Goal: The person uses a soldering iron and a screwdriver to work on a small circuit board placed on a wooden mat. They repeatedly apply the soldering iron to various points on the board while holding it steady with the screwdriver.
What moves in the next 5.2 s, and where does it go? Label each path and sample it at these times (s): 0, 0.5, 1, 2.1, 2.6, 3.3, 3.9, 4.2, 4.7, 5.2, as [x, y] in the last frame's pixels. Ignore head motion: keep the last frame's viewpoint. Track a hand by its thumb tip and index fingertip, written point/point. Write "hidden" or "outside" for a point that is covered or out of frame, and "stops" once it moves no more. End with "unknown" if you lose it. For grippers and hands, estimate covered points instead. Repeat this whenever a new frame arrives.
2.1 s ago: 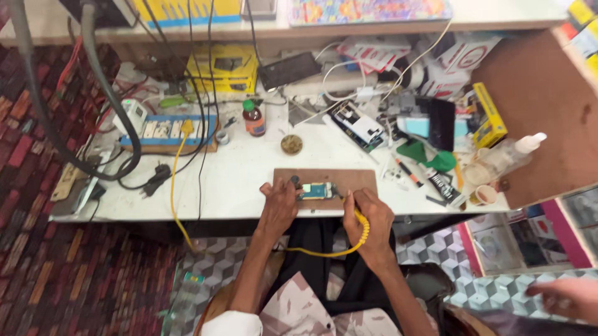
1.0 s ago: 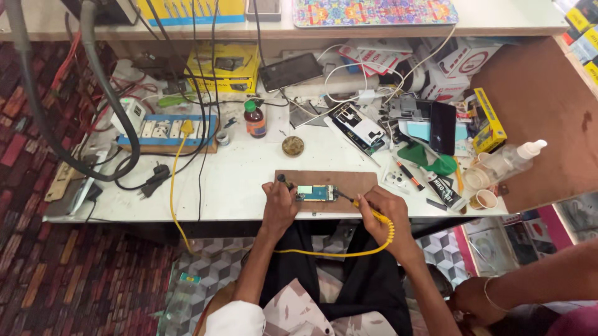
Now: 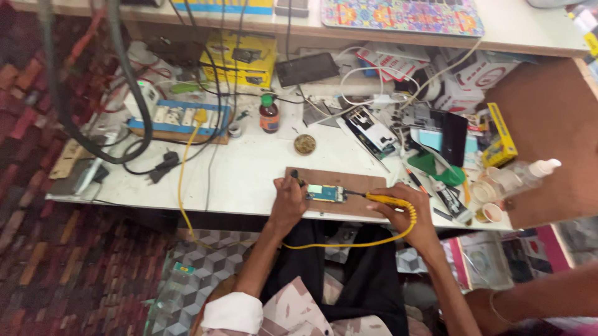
yellow soldering iron: [374, 197] [381, 207] [397, 207] [409, 205] [421, 193] [427, 221] [427, 226] [410, 216] [414, 202] [409, 202]
green and black screwdriver: [299, 179] [296, 183] [294, 182] [301, 187] [234, 201] [330, 209] [303, 185] [308, 187] [301, 180] [309, 182]
small blue circuit board: [324, 193] [324, 193] [324, 193] [324, 193] [324, 193] [325, 196] [330, 196] [331, 191] [332, 192] [337, 190]
left hand: [306, 190]/[301, 183] [302, 189]/[300, 187] [300, 189]/[299, 185] [303, 193]/[303, 189] [229, 206]/[237, 198] [324, 216]/[333, 206] [310, 184]/[318, 186] [312, 190]/[316, 189] [306, 187]/[308, 189] [302, 196]/[308, 189]
right hand: [372, 208]/[373, 194] [383, 212]/[386, 205] [409, 212]/[404, 207] [426, 208]/[418, 208] [437, 200]/[425, 196] [450, 228]/[438, 225] [449, 231]/[440, 230] [434, 219]/[420, 218] [439, 204]/[422, 204] [436, 201]/[416, 203]

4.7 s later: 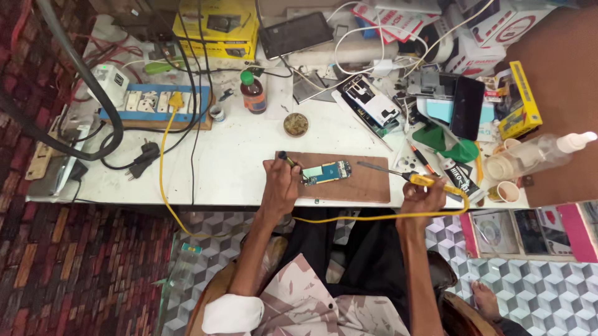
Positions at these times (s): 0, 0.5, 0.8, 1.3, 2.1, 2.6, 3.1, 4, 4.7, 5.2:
yellow soldering iron: [419, 179] [413, 179] [407, 179] [404, 178] [401, 176] [399, 172] [382, 150] [401, 163] [402, 172] [402, 175]
green and black screwdriver: [291, 162] [300, 162] [288, 154] [297, 153] [301, 155] [301, 152] [302, 147] stops
left hand: [296, 170]/[299, 171] [293, 179]/[299, 171] [296, 160]/[299, 159] [304, 161]/[305, 162] [302, 162]/[303, 159] [299, 162]/[300, 157] [303, 160]/[304, 152] [303, 157]/[303, 148] stops
right hand: [447, 182]/[428, 181] [443, 178]/[422, 179] [438, 179]/[417, 179] [435, 178]/[419, 179] [431, 175]/[413, 176] [421, 163]/[409, 172] [383, 144]/[388, 146] [407, 162]/[408, 155] [413, 172]/[411, 164] [415, 175]/[410, 169]

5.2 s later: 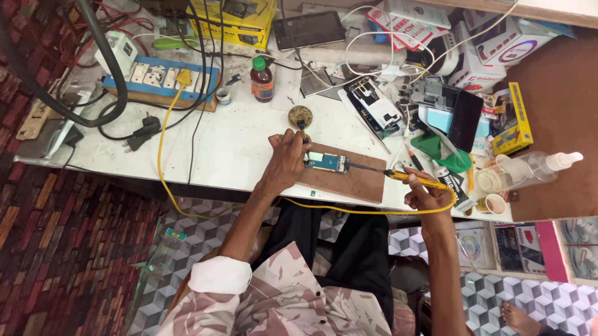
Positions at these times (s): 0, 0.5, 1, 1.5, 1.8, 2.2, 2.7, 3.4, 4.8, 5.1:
yellow soldering iron: [398, 175] [399, 178] [400, 181] [408, 183] [415, 188] [403, 184] [395, 175] [383, 151] [399, 176] [398, 175]
right hand: [410, 176]/[406, 171] [422, 175]/[408, 175] [419, 181]/[410, 177] [434, 185]/[417, 180] [439, 192]/[422, 185] [419, 187]/[413, 182] [404, 175]/[403, 171] [384, 144]/[388, 144] [419, 177]/[413, 176] [419, 177]/[414, 176]

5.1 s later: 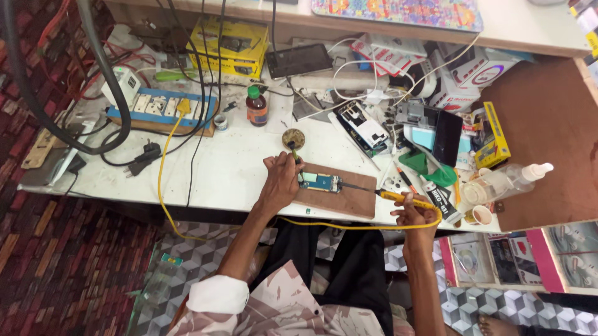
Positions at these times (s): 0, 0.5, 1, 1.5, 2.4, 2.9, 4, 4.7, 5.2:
yellow soldering iron: [389, 195] [390, 196] [405, 202] [403, 205] [387, 183] [385, 167] [339, 154] [331, 155] [331, 157]
green and black screwdriver: [295, 156] [297, 158] [299, 159] [298, 158] [298, 159] [287, 160] [280, 160] stops
left hand: [298, 169]/[299, 163] [300, 170]/[299, 164] [302, 169]/[301, 165] [301, 170]/[301, 166] [301, 170]/[301, 168] [293, 174]/[294, 167] [286, 172]/[285, 167] stops
right hand: [409, 196]/[404, 195] [408, 195]/[404, 194] [426, 206]/[420, 202] [426, 210]/[421, 206] [399, 176]/[400, 188] [402, 170]/[399, 169] [348, 156]/[345, 152] [340, 160]/[338, 154] [336, 163]/[338, 160]

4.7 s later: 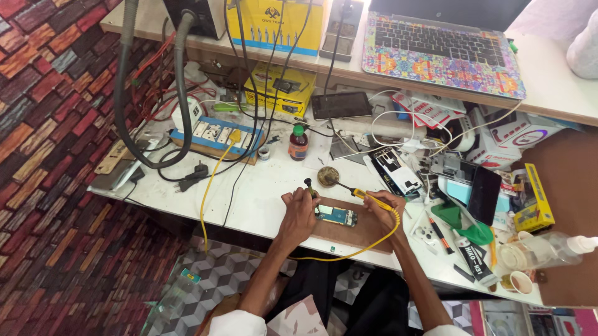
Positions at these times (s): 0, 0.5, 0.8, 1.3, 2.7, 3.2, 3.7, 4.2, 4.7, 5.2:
yellow soldering iron: [361, 194] [360, 196] [359, 197] [360, 194] [358, 197] [367, 194] [418, 217] [412, 234] [410, 234] [405, 220]
green and black screwdriver: [311, 191] [311, 191] [311, 190] [310, 190] [313, 192] [315, 185] [315, 187] [320, 178] stops
left hand: [317, 203]/[316, 200] [316, 203]/[314, 200] [316, 201]/[315, 200] [316, 201]/[314, 201] [318, 202]/[315, 198] [320, 200]/[318, 192] [318, 201]/[318, 194] [324, 192]/[321, 188] stops
right hand: [369, 200]/[367, 195] [364, 202]/[366, 200] [363, 203]/[366, 201] [367, 201]/[366, 194] [363, 202]/[363, 195] [372, 197]/[372, 192] [445, 228]/[429, 223] [434, 237]/[424, 240] [433, 231]/[424, 237] [422, 209]/[419, 224]

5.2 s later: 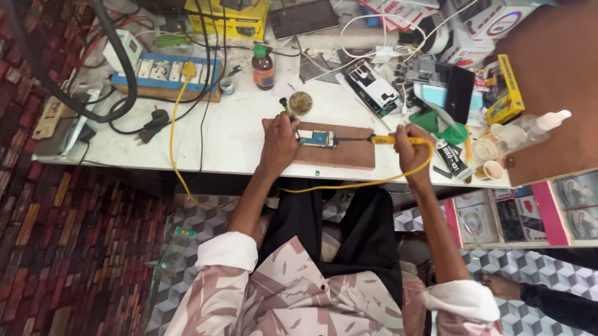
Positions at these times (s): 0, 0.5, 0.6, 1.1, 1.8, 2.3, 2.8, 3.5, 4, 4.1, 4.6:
yellow soldering iron: [382, 140] [364, 112] [364, 112] [352, 117] [365, 130] [380, 158] [375, 166] [389, 164] [385, 162] [384, 160] [379, 146]
right hand: [399, 125]/[396, 142] [360, 99]/[380, 96] [360, 95]/[379, 97] [357, 109]/[362, 112] [377, 132]/[379, 122] [396, 164]/[394, 158] [392, 175]/[387, 169] [412, 177]/[407, 172] [413, 168]/[403, 165] [412, 165]/[403, 163] [402, 143]/[394, 146]

